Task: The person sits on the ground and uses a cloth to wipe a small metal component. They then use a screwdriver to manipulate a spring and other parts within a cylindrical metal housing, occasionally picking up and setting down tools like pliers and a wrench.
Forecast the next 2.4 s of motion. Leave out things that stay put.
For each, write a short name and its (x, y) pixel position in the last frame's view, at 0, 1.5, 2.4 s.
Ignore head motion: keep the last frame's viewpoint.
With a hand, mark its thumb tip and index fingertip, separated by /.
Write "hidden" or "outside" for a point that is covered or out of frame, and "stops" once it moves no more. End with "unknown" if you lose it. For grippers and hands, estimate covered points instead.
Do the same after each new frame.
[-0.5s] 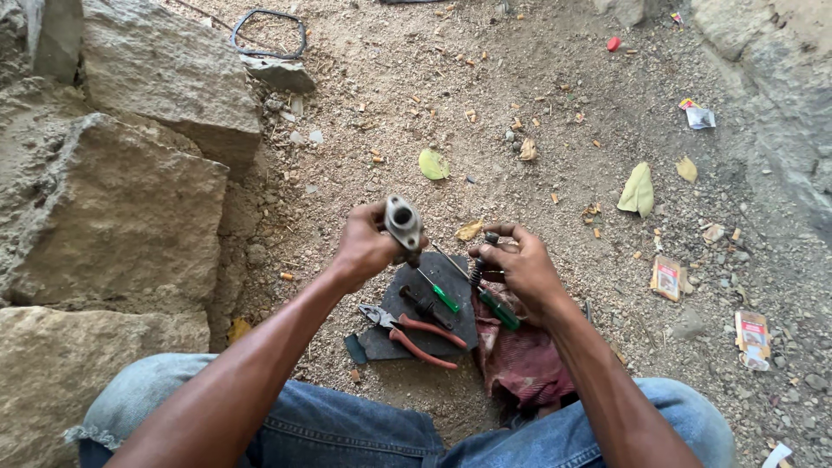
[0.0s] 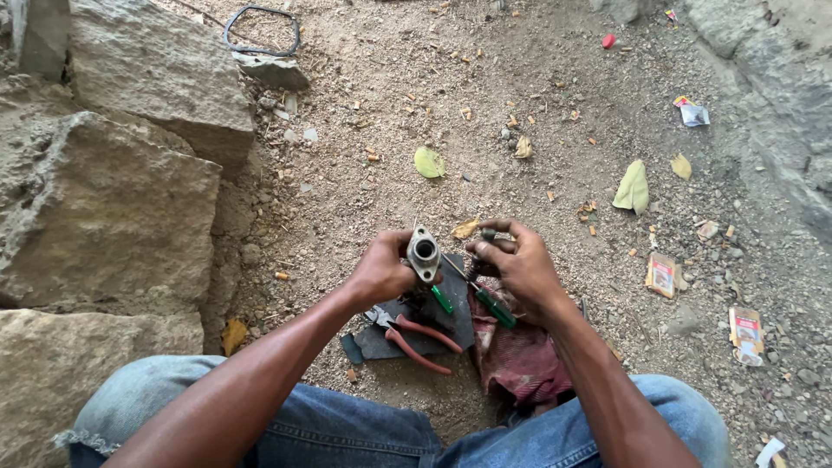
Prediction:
dark spring with metal plunger: (498, 241) (441, 250) hidden
left hand: (439, 277)/(436, 252) (441, 280)/(451, 252) (432, 239)/(448, 251)
right hand: (482, 246)/(481, 227) (451, 254)/(446, 230) (437, 259)/(436, 241)

